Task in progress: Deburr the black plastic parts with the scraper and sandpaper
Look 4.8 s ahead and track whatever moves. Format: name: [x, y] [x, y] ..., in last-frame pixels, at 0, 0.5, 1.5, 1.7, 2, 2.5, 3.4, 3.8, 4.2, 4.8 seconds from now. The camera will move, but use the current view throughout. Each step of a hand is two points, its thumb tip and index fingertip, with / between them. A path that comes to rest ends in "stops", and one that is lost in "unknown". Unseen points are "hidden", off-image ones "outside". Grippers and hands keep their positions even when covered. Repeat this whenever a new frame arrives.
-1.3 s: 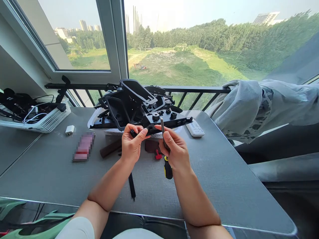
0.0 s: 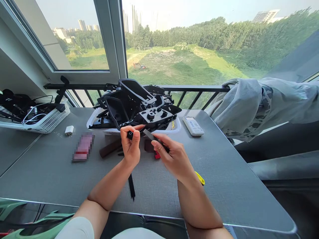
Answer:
black plastic switch panel frame: [153, 119] [148, 122] [132, 124] [133, 123] [128, 125] [117, 130] [118, 127] [122, 123] [124, 122] [111, 124]
metal file with yellow and black handle: [172, 156] [174, 149] [161, 152] [166, 151] [163, 149] [166, 142] [166, 141] [161, 144] [161, 144] [179, 155]
left hand: [137, 131]/[134, 133] [131, 122]/[126, 122] [144, 126]/[141, 126] [142, 125]/[140, 126] [145, 127]/[143, 127] [141, 129]/[144, 131] [138, 126]/[141, 129] [146, 126]/[141, 129] [146, 128]/[140, 126] [142, 127]/[143, 129]
right hand: [152, 142]/[147, 136] [172, 127]/[165, 121] [156, 134]/[151, 127] [164, 130]/[156, 123] [158, 133]/[151, 127] [155, 135]/[152, 125] [156, 134]/[153, 126] [154, 137]/[147, 128] [151, 136]/[147, 128] [155, 137]/[152, 130]

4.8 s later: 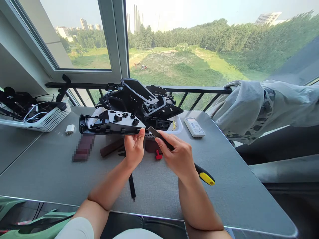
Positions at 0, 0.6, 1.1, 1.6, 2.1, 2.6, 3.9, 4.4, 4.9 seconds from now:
black plastic switch panel frame: [113, 123] [133, 115] [134, 116] [131, 114] [132, 114] [147, 118] [151, 119] [139, 121] [134, 118]
metal file with yellow and black handle: [181, 156] [161, 156] [161, 167] [177, 181] [174, 178] [166, 166] [173, 165] [166, 154] [173, 158]
left hand: [144, 128]/[145, 129] [142, 124]/[135, 120] [143, 126]/[135, 116] [142, 125]/[131, 114] [143, 125]/[131, 113] [154, 132]/[148, 119] [149, 134]/[134, 137] [138, 124]/[134, 124] [135, 124]/[134, 126]
right hand: [157, 138]/[154, 130] [154, 140]/[144, 132] [157, 134]/[148, 133] [153, 140]/[151, 143] [154, 141]/[150, 144] [161, 128]/[161, 142] [166, 129]/[169, 143] [151, 136]/[159, 145] [151, 143]/[148, 145]

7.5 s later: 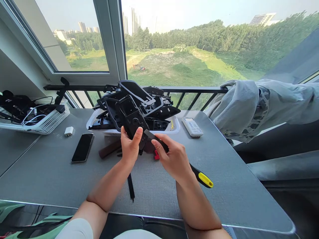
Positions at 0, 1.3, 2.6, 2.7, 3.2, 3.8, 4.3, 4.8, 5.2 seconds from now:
black plastic switch panel frame: [132, 121] [119, 126] [122, 144] [122, 143] [127, 141] [127, 139] [130, 144] [142, 151] [141, 157]
metal file with yellow and black handle: [179, 159] [158, 163] [158, 171] stops
folded reddish-brown sandpaper sheet: [150, 148] [150, 148] [148, 149] [149, 148] [152, 161] [146, 154] [147, 153] [166, 148] [156, 159]
left hand: [141, 127]/[135, 126] [121, 124]/[117, 122] [128, 152]/[121, 145] [128, 151]/[120, 145] [139, 150]/[127, 145] [137, 146]/[128, 140] [141, 154]/[131, 143] [150, 165]/[140, 154] [137, 145]/[137, 141]
right hand: [154, 140]/[150, 137] [136, 149]/[136, 151] [155, 143]/[148, 141] [156, 142]/[151, 139] [153, 143]/[153, 144] [157, 160]/[151, 168] [153, 156]/[145, 148] [162, 132]/[155, 133] [151, 140]/[148, 141]

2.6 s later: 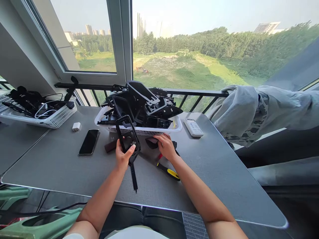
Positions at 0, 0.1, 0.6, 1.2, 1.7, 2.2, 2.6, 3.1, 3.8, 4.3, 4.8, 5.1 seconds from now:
black plastic switch panel frame: [128, 138] [128, 138] [134, 134] [134, 134] [136, 138] [147, 144] [147, 149] [152, 142] [152, 144] stops
folded reddish-brown sandpaper sheet: [153, 143] [154, 141] [160, 146] [154, 141] [156, 140] [172, 134] [165, 138] [181, 135] [176, 137] [178, 136] stops
left hand: [134, 145]/[127, 140] [134, 144]/[126, 139] [145, 143]/[134, 139] [143, 139]/[134, 135] [147, 146]/[137, 138] [154, 157]/[145, 148] [144, 137]/[143, 135] [159, 132]/[159, 129] [158, 131]/[151, 134] [158, 127]/[161, 130] stops
right hand: [158, 140]/[152, 138] [160, 138]/[154, 135] [158, 137]/[157, 138] [161, 153]/[155, 160] [157, 149]/[150, 142] [167, 126]/[160, 129] [157, 132]/[154, 135] [168, 135]/[164, 132] [166, 137]/[164, 140] [168, 134]/[166, 139] stops

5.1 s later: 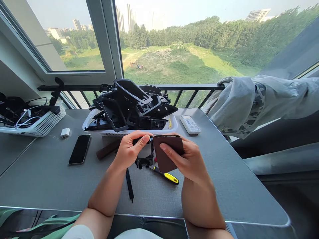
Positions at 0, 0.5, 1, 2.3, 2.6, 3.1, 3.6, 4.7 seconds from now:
black plastic switch panel frame: [145, 153] [143, 151] [142, 149] [153, 152] [152, 152] [152, 154] [154, 152] [153, 140]
folded reddish-brown sandpaper sheet: [168, 153] [169, 155] [164, 166] [179, 159] [176, 164] [176, 164] [179, 161] [176, 169]
left hand: [150, 136]/[153, 136] [149, 134]/[152, 135] [144, 130]/[145, 134] [150, 136]/[153, 138] [153, 139]/[153, 140] [158, 143]/[156, 144] [157, 146]/[149, 142] [153, 141]/[142, 131]
right hand: [161, 143]/[159, 148] [160, 145]/[158, 152] [160, 165]/[156, 169] [171, 147]/[171, 154] [168, 153]/[167, 162] [166, 154]/[165, 163] [171, 149]/[177, 162] [165, 150]/[161, 153]

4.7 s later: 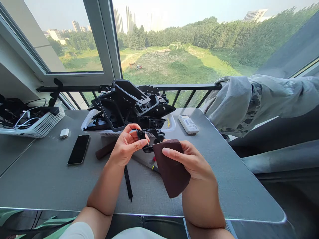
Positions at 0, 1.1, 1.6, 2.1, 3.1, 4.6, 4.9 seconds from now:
black plastic switch panel frame: [151, 139] [159, 137] [159, 136] [153, 132] [156, 130] [153, 126] [155, 126]
folded reddish-brown sandpaper sheet: [172, 167] [183, 177] [180, 177] [174, 171] [168, 163] [167, 161] [168, 158]
left hand: [150, 140]/[139, 131] [158, 147]/[153, 142] [160, 149]/[154, 143] [149, 137]/[137, 130] [143, 135]/[147, 138] [149, 140]/[143, 136] [142, 134]/[136, 134]
right hand: [161, 149]/[158, 152] [173, 156]/[183, 173] [170, 158]/[176, 172] [165, 149]/[161, 151] [164, 142]/[159, 144] [163, 142]/[161, 149] [164, 140]/[163, 145]

